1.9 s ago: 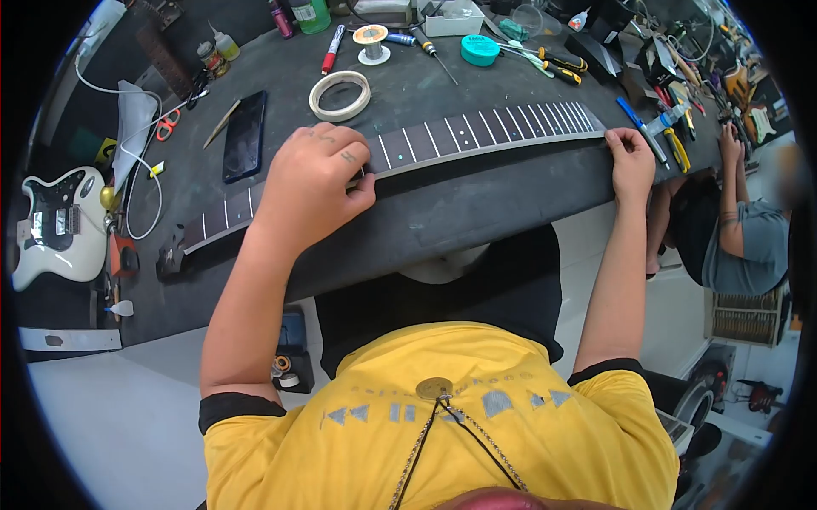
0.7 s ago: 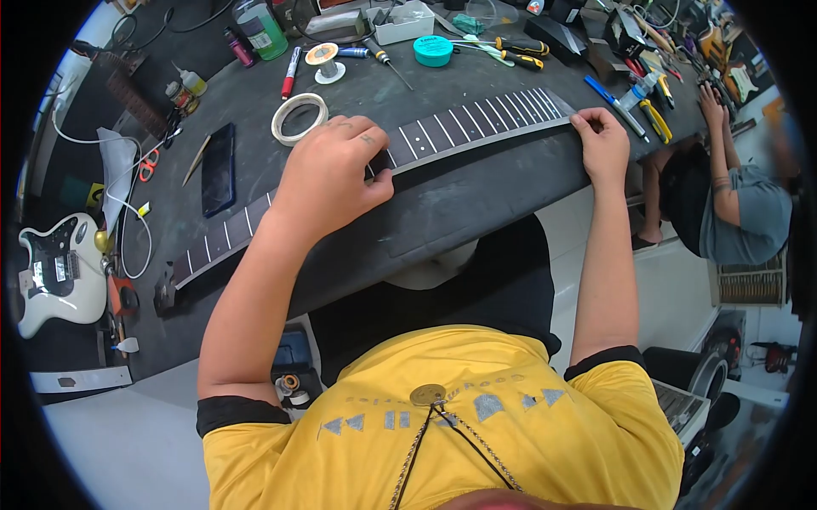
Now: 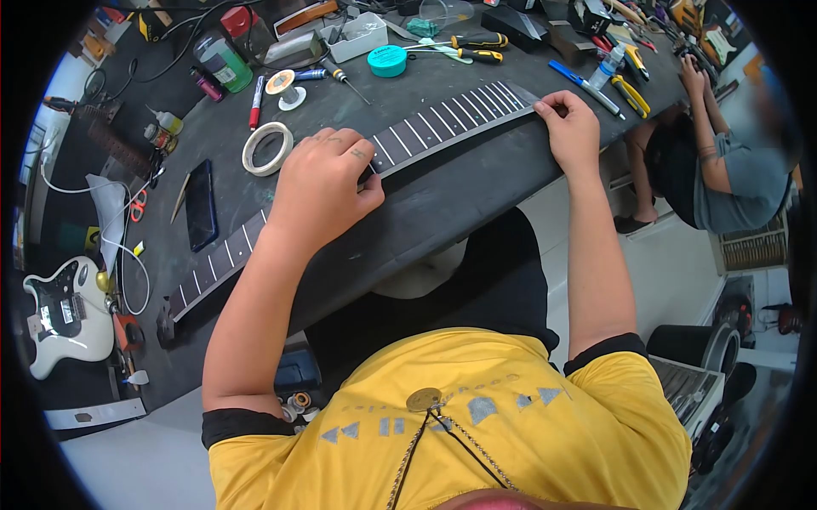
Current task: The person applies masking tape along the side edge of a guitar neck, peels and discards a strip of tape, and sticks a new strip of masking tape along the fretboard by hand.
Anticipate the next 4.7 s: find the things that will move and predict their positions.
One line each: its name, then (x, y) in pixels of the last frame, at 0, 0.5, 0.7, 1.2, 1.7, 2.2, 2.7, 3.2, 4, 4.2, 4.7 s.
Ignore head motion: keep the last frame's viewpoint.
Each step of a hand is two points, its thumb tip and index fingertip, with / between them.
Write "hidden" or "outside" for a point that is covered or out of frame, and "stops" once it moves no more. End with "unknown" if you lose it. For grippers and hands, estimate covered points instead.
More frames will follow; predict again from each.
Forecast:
left hand: (365, 177)/(363, 160) (384, 167)/(386, 151) (400, 159)/(400, 146) (434, 143)/(431, 127) (448, 138)/(444, 121) (449, 137)/(443, 123) (462, 132)/(455, 115) (492, 121)/(486, 100) (512, 114)/(502, 95) (514, 113)/(507, 96) (521, 114)/(510, 96)

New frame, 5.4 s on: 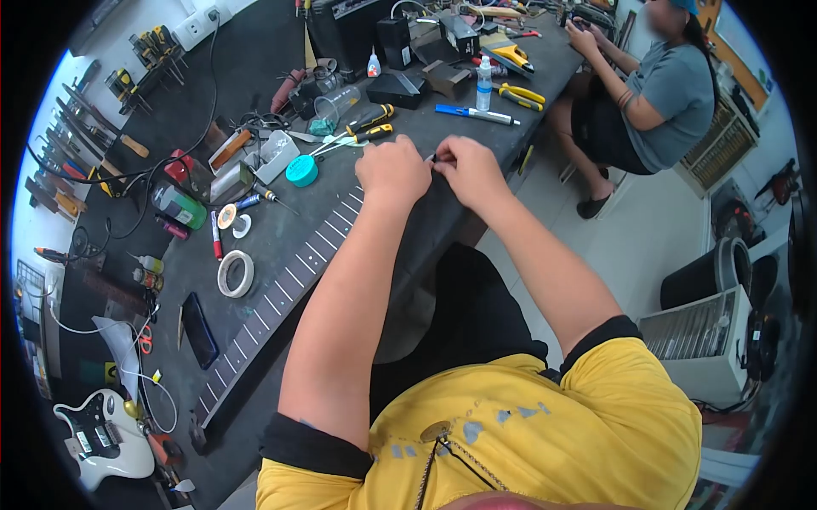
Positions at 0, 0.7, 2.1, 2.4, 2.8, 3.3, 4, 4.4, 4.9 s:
dark guitar neck with frets: (317, 252) (317, 252) (299, 262) (287, 265) (279, 271) (273, 281) (292, 251) (285, 259) (296, 249)
left hand: (426, 164)/(398, 155) (422, 164)/(398, 156) (417, 159)/(399, 145) (404, 170)/(386, 138) (352, 254)/(309, 207) (224, 371)/(179, 365) (267, 321)/(206, 309) (395, 219)/(349, 164) (279, 332)/(232, 289)
right hand: (440, 166)/(441, 155) (448, 183)/(424, 156) (423, 152)/(413, 140) (416, 147)/(407, 132) stops

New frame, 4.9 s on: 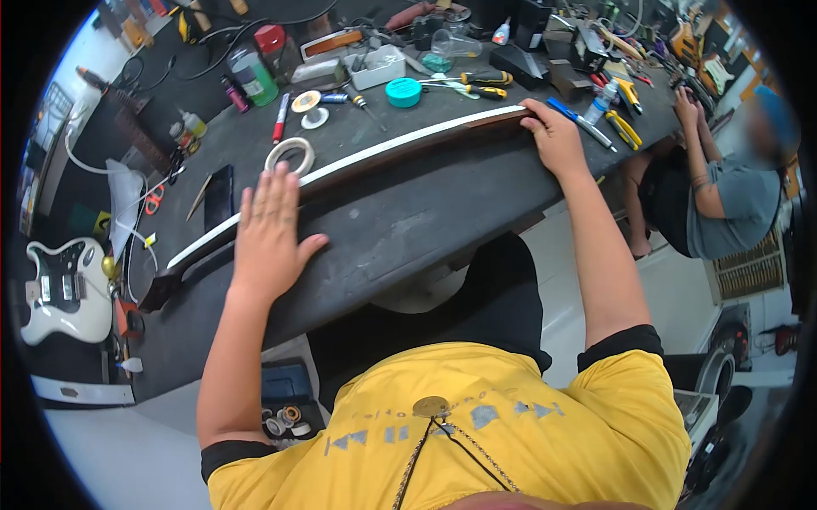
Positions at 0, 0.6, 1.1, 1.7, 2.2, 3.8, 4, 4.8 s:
dark guitar neck with frets: (364, 163) (309, 195) (302, 230) (280, 242) (267, 249) hidden (124, 167) (392, 211)
left hand: (317, 238)/(290, 172) (205, 277)/(168, 260) (191, 315)/(169, 300) (188, 313)/(200, 296) (173, 312)/(191, 286) unknown
right hand: (523, 120)/(525, 103) (535, 126)/(534, 109) (547, 157)/(548, 141) (327, 235)/(303, 197) (272, 275)/(249, 241) (236, 422)/(100, 352) (362, 429)/(320, 392) outside

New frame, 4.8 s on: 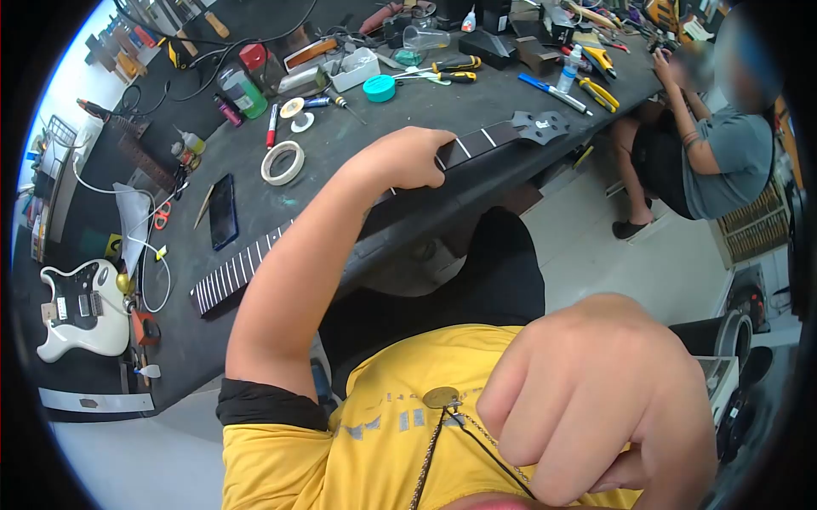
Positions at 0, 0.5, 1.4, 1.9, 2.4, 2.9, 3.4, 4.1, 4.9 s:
dark guitar neck with frets: (377, 194) (342, 198) stops
thin, nearly empty masking tape roll: (281, 161) (281, 161) (310, 162) (323, 175) (327, 177) (308, 189) (207, 307) (214, 305) (188, 335)
left hand: (434, 177)/(445, 144) (362, 160)/(362, 136) (300, 196)/(298, 183) (311, 202)/(311, 194) (308, 196)/(311, 191) (296, 212)/(294, 208) (215, 318)/(215, 315) (215, 318)/(212, 320) (192, 336)/(192, 340)
right hand: (575, 471)/(625, 447) (408, 369)/(452, 346) (298, 178)/(290, 155) (315, 178)/(314, 171) (326, 184)/(322, 167) (437, 139)/(440, 136) (503, 126)/(506, 124) (506, 124)/(509, 124) (537, 114)/(541, 112)

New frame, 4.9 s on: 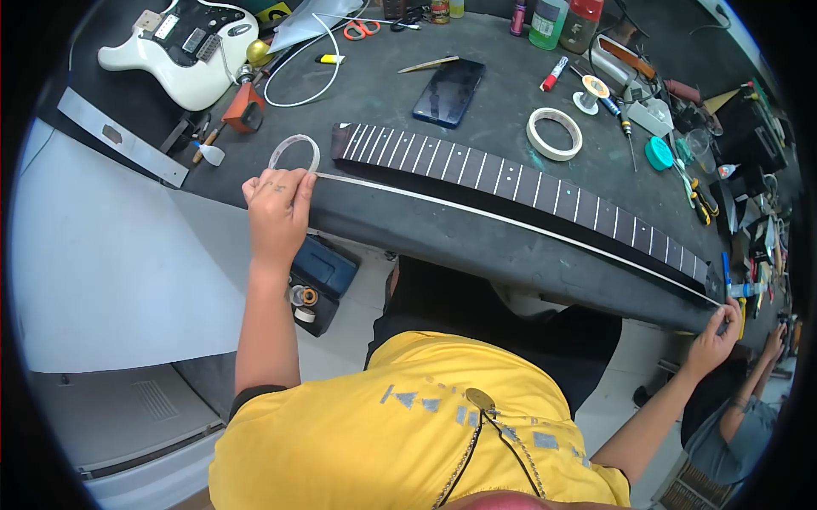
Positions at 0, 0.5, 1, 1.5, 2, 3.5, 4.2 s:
thin, nearly empty masking tape roll: (294, 159) (344, 292) (627, 198) (573, 249) (584, 431) (628, 368) (708, 497)
left hand: (314, 176)/(308, 179) (308, 281)/(302, 277) (610, 208)/(621, 186) (574, 279)/(581, 280) (575, 412)/(582, 411) (609, 358)/(610, 339) (602, 398)/(615, 378)
right hand: (721, 308)/(722, 308) (717, 344)/(715, 339) (598, 400)/(595, 396) (659, 387)/(658, 388) (721, 396)/(721, 390) (634, 392)/(623, 366) unknown

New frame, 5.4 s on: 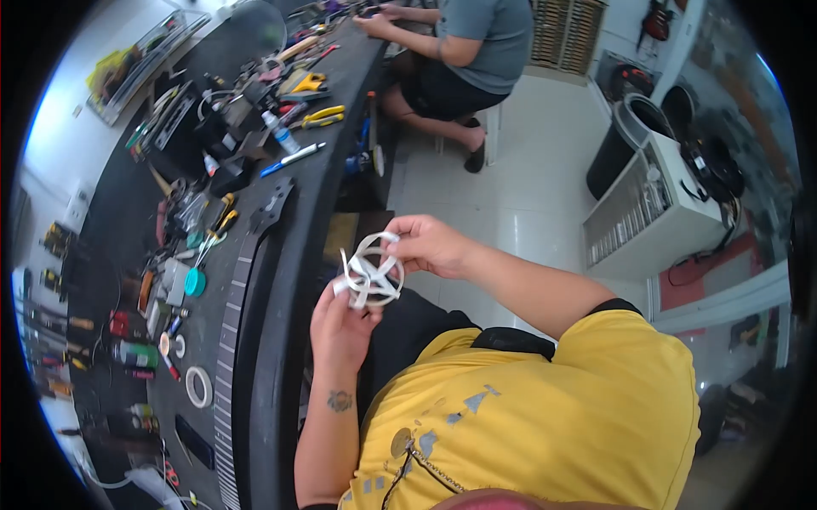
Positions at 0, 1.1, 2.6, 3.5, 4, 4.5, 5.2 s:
thin, nearly empty masking tape roll: (374, 272) (547, 76) hidden hidden hidden hidden hidden
cream masking tape roll: hidden hidden hidden (142, 97) (168, 307) (202, 394) (213, 409)
left hand: (345, 289)/(357, 275) (338, 333)/(355, 296) (304, 318)/(304, 301) (289, 308)/(292, 289) (183, 341)/(160, 329) (236, 403)/(221, 396) (248, 421)/(228, 410)
right hand: (391, 251)/(384, 246) (589, 73)/(584, 74) (166, 97)/(160, 101) (141, 84)/(143, 90) (179, 292)/(177, 285) (206, 397)/(193, 378) (223, 405)/(211, 398)

